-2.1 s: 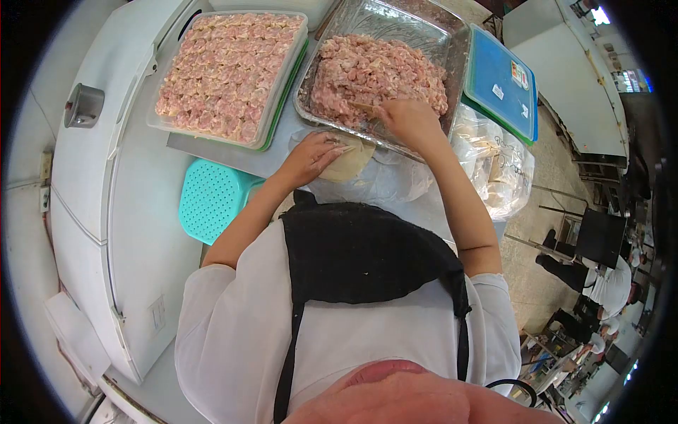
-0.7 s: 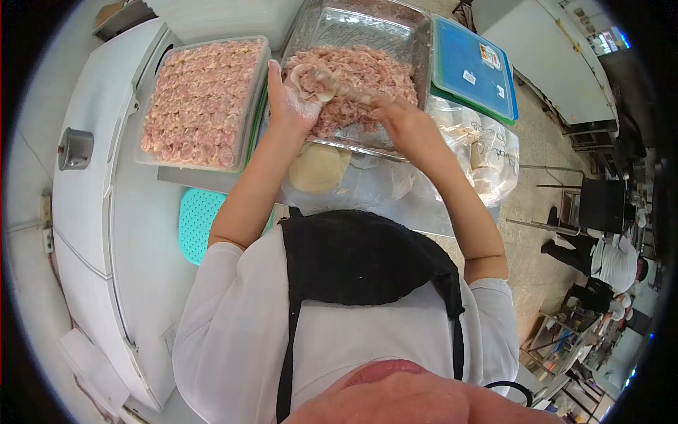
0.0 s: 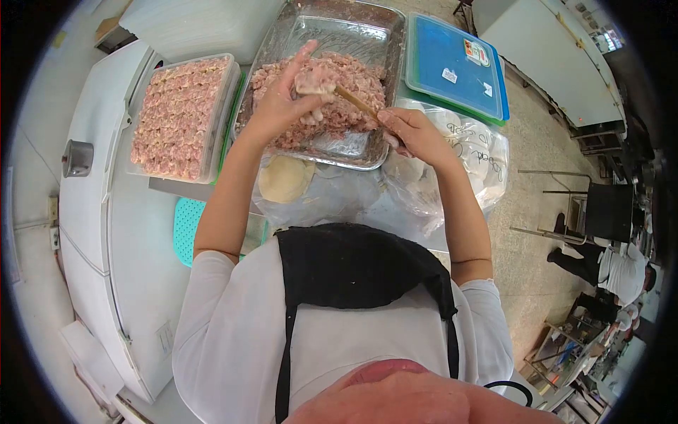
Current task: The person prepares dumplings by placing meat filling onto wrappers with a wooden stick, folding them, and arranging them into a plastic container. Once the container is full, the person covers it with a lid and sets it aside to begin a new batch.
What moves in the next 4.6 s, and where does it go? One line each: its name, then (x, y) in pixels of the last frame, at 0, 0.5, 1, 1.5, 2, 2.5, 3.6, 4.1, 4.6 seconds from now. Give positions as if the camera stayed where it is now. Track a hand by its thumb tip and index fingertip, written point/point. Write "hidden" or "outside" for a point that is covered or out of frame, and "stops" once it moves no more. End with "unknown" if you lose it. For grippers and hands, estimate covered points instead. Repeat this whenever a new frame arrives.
wooden filling stick: (358, 104) (349, 112) (384, 105) (334, 123) (268, 143) (218, 147) (224, 149) (233, 142) (300, 122)
round dumpling wrapper: (315, 81) (317, 109) (296, 98) (297, 111) (232, 139) (129, 164) (135, 160) (136, 154) (139, 153)
left hand: (320, 93)/(315, 45) (333, 120)/(331, 104) (317, 112)/(301, 72) (317, 122)/(311, 100) (246, 159)/(244, 128) (135, 177)/(134, 155) (131, 168)/(134, 149) (136, 162)/(129, 145) (131, 159)/(126, 148)
right hand: (382, 114)/(375, 129) (379, 120)/(372, 108) (402, 114)/(398, 104) (377, 131)/(376, 117) (303, 158)/(306, 139) (230, 166)/(238, 146) (228, 171)/(240, 156) (237, 169)/(248, 155) (319, 127)/(333, 131)

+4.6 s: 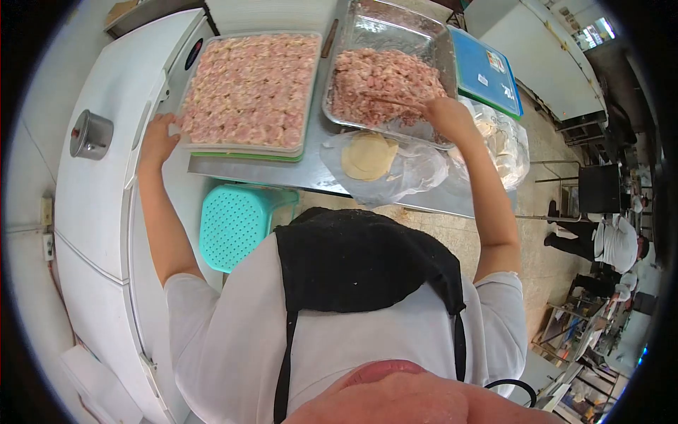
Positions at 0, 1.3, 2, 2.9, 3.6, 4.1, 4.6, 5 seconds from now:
wooden filling stick: (400, 103) (398, 128) (402, 78) (434, 78) (452, 76) (461, 81) (434, 88) (439, 106)
round dumpling wrapper: (368, 156) (376, 154) (369, 90) (384, 64) (397, 63) (423, 68) (394, 80) (407, 91)
left hand: (179, 130)/(174, 116) (370, 137)/(370, 132) (361, 76)/(368, 72) (380, 31)/(393, 40) (416, 77)/(406, 54) (443, 82)/(444, 45) (421, 92)/(404, 69) (433, 108)/(433, 84)
right hand: (423, 108)/(429, 114) (412, 129)/(417, 133) (416, 92)/(412, 95) (458, 99)/(452, 86) (472, 99)/(469, 87) (487, 100)/(473, 92) (457, 105)/(450, 97) (468, 122)/(456, 111)

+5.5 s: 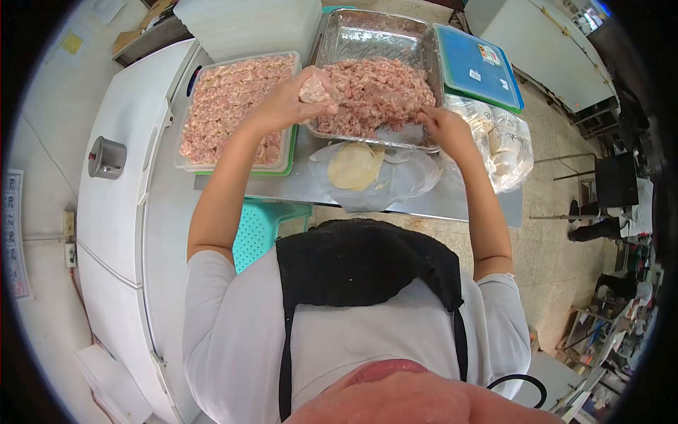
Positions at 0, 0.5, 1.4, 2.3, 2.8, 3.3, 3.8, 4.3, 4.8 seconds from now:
wooden filling stick: (408, 112) (364, 89) (381, 108) (340, 106) (340, 113) (193, 148) (195, 143) (206, 130) (379, 90)
round dumpling wrapper: (316, 88) (308, 83) (353, 96) (182, 125) (182, 153) (167, 155) (187, 152) stops
left hand: (333, 105)/(330, 80) (311, 88)/(311, 73) (378, 109)/(380, 92) (187, 136)/(183, 119) (175, 153)/(169, 129) (158, 155)/(152, 137) (181, 154)/(172, 133) (175, 153)/(173, 146) (178, 147)/(177, 139)
right hand: (420, 113)/(420, 107) (384, 116)/(384, 100) (428, 121)/(422, 111) (361, 127)/(364, 115) (347, 137)/(350, 130) (201, 138)/(208, 134) (196, 137)/(202, 134) (219, 123)/(226, 121) (392, 95)/(393, 90)

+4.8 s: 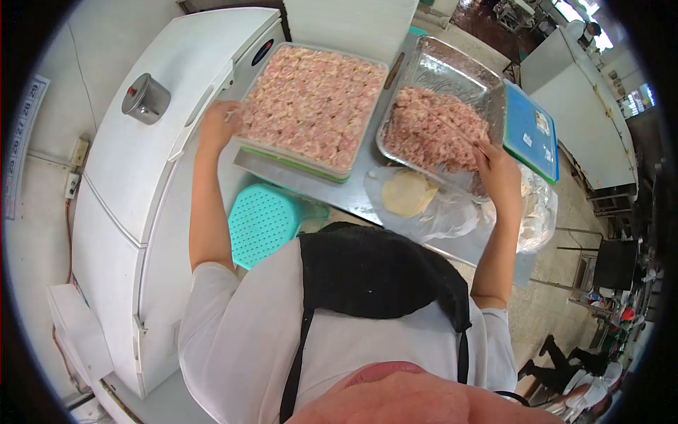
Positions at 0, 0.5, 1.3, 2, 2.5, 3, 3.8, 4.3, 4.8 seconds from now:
wooden filling stick: (462, 136) (464, 177) (475, 183) stops
clear plastic lid with labels: (531, 130) (531, 130) (534, 134) (413, 108) (315, 103) (320, 112) (319, 111) (315, 104) (315, 104)
left hand: (237, 115)/(238, 106) (302, 81)/(298, 65) (318, 103)/(301, 86) (304, 75)/(315, 74) (259, 66)/(262, 56) (263, 49)/(267, 48) (271, 53)/(274, 37) (236, 96)/(241, 79) (237, 95)/(236, 74)
right hand: (477, 147)/(478, 142) (502, 175)/(498, 164) (515, 149)/(519, 141) (355, 140)/(352, 132) (323, 69)/(333, 55) (333, 61)/(350, 48) (327, 73)/(342, 56) (294, 141)/(307, 105) (298, 147)/(307, 114)

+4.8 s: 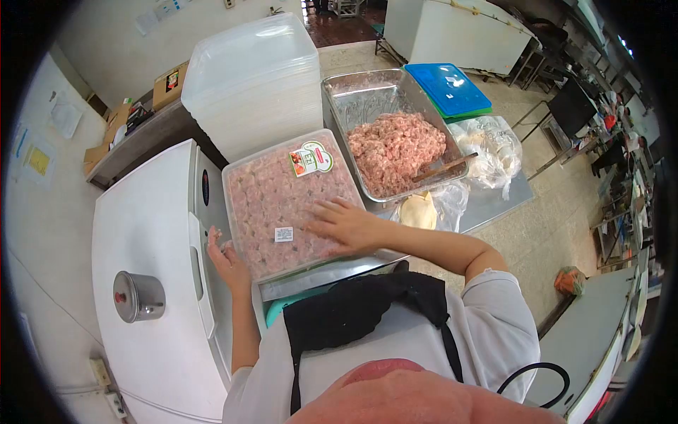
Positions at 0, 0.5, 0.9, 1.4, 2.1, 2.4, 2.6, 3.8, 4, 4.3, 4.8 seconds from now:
right hand: (324, 250)/(308, 219) (298, 66)/(297, 40) (292, 50)/(302, 46) (262, 78)/(278, 68) (320, 58)/(308, 51) (316, 57)/(310, 53) (300, 59)/(306, 53) (175, 97)/(190, 94) (172, 46)/(186, 40) (184, 88)/(195, 74) (172, 75)/(188, 72)

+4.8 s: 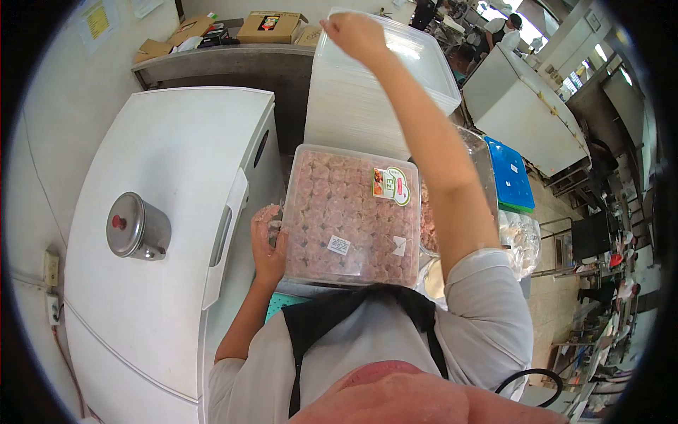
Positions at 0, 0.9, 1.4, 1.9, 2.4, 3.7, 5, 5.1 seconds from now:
empty clear plastic container: (388, 58) (391, 58) (391, 62) (387, 61) (403, 59) (440, 60) (401, 64) (403, 65)
stack of clear plastic containers: (369, 101) (369, 101) (369, 101) (369, 101) (381, 104) (388, 99) (382, 112) (383, 111)
left hand: (283, 228)/(277, 206) (282, 229)/(277, 206) (283, 228)/(279, 207) (283, 228)/(278, 207) (284, 227)/(278, 206) (283, 227)/(275, 203) (326, 103)/(316, 85) (328, 95)/(319, 78)
right hand: (321, 23)/(333, 31) (433, 102)/(450, 103) (341, 78)/(359, 71) (306, 63)/(329, 67) (322, 55)/(349, 57) (365, 24)/(386, 25) (318, 66)/(341, 58) (319, 66)/(342, 58)

